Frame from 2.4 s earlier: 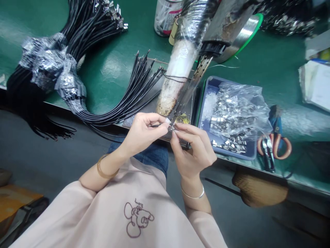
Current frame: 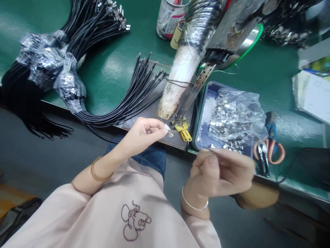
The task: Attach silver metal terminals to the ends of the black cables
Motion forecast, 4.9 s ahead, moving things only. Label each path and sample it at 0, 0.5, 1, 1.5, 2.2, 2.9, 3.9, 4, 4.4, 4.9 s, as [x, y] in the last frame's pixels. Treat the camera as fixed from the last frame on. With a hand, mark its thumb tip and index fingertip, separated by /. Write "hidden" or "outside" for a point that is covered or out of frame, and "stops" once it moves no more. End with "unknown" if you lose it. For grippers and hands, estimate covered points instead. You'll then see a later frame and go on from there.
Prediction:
right hand: [199, 148]/[203, 142] [174, 137]/[174, 141] [173, 138]/[173, 145] [175, 137]/[176, 145] [174, 135]/[173, 140] [174, 137]/[173, 144] [174, 134]/[173, 138] [173, 134]/[173, 138] [173, 136]/[173, 143] [173, 137]/[173, 142]

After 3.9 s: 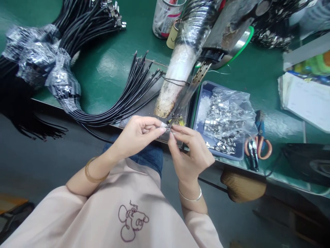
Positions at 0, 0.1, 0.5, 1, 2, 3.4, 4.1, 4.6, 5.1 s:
black cable: [98, 137] [98, 137] [97, 137] [97, 137] [97, 138] [93, 143] [99, 143] stops
silver metal terminal: [168, 129] [168, 128] [167, 128] [167, 129] [166, 128] [152, 164] [164, 138] [168, 141] [169, 140]
thin silver solder wire: hidden hidden hidden hidden hidden [210, 106] [217, 114] [185, 122] [186, 122]
left hand: [169, 132]/[166, 136] [169, 131]/[167, 136] [167, 129]/[165, 137] [166, 130]/[163, 139] [165, 129]/[162, 137] [151, 166]/[150, 165] [164, 144]/[160, 145] [162, 143]/[157, 148] [160, 143]/[157, 150]
right hand: [171, 133]/[170, 137] [170, 133]/[170, 137] [170, 135]/[170, 141] [170, 135]/[170, 140] [170, 135]/[170, 141] [203, 142]/[201, 146] [226, 136]/[229, 141] [172, 139]/[166, 145] [170, 141]/[166, 149]

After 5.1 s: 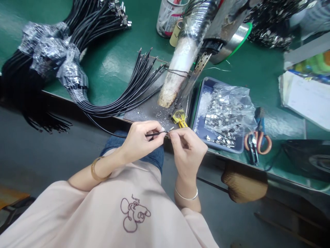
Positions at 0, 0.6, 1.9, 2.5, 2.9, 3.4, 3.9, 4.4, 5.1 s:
silver metal terminal: [171, 130] [171, 129] [170, 120] [170, 122] [170, 124] [170, 119] stops
left hand: [163, 133]/[160, 139] [162, 134]/[160, 140] [176, 117]/[169, 123] [170, 123]/[167, 128] [168, 125]/[167, 130] [176, 120]/[168, 122] [169, 120]/[166, 125] stops
right hand: [172, 130]/[168, 138] [171, 129]/[168, 140] [173, 123]/[172, 124] [171, 129]/[173, 132] [171, 129]/[172, 132] [172, 122]/[171, 124] [172, 125]/[173, 128] stops

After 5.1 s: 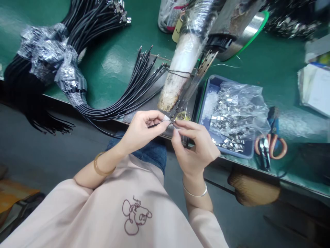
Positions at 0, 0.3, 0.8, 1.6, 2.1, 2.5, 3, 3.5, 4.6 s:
silver metal terminal: [172, 124] [170, 127] [156, 131] [121, 107] [152, 125] [173, 138] [170, 131] [172, 131] [172, 134]
thin silver solder wire: hidden hidden hidden [219, 92] [215, 91] [215, 98] [215, 90] [213, 97] [188, 113]
left hand: [171, 123]/[168, 128] [169, 128]/[166, 133] [156, 131]/[155, 133] [125, 111]/[119, 110] [141, 172]/[146, 167] [171, 143]/[170, 144] [169, 135]/[167, 134] [172, 133]/[169, 136] [169, 136]/[173, 137]

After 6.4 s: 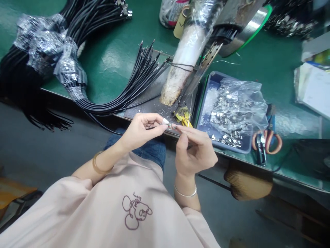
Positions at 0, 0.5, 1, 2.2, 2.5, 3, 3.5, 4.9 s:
silver metal terminal: [171, 126] [172, 120] [173, 118] [173, 118] [173, 122] [173, 119] [175, 117] [177, 123]
thin silver solder wire: [188, 114] hidden hidden hidden hidden hidden hidden [190, 105]
left hand: [170, 128]/[169, 131] [172, 123]/[170, 125] [173, 119]/[172, 122] [171, 120]/[170, 125] [169, 126]/[168, 128] [170, 122]/[171, 124] [172, 120]/[172, 122] [172, 127]/[169, 130]
right hand: [180, 134]/[179, 133] [173, 127]/[173, 130] [176, 122]/[175, 125] [175, 123]/[176, 127] [182, 128]/[183, 129] [176, 125]/[176, 127] [176, 124]/[177, 128] [182, 125]/[183, 128]

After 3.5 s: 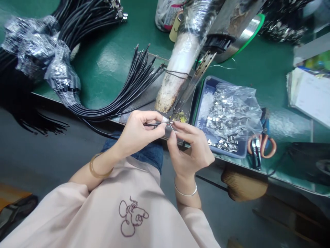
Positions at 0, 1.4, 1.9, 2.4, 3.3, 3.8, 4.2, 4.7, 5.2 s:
silver metal terminal: [170, 124] [172, 130] [164, 165] [174, 153] [171, 132] [173, 133] stops
thin silver solder wire: hidden [185, 112] [200, 101] [211, 92] [187, 114] [188, 112] [187, 113] stops
left hand: [167, 127]/[167, 129] [168, 134]/[165, 136] [158, 167]/[161, 170] [169, 153]/[169, 157] [160, 135]/[160, 144] [162, 137]/[162, 145] stops
right hand: [172, 131]/[172, 135] [177, 132]/[178, 135] unknown

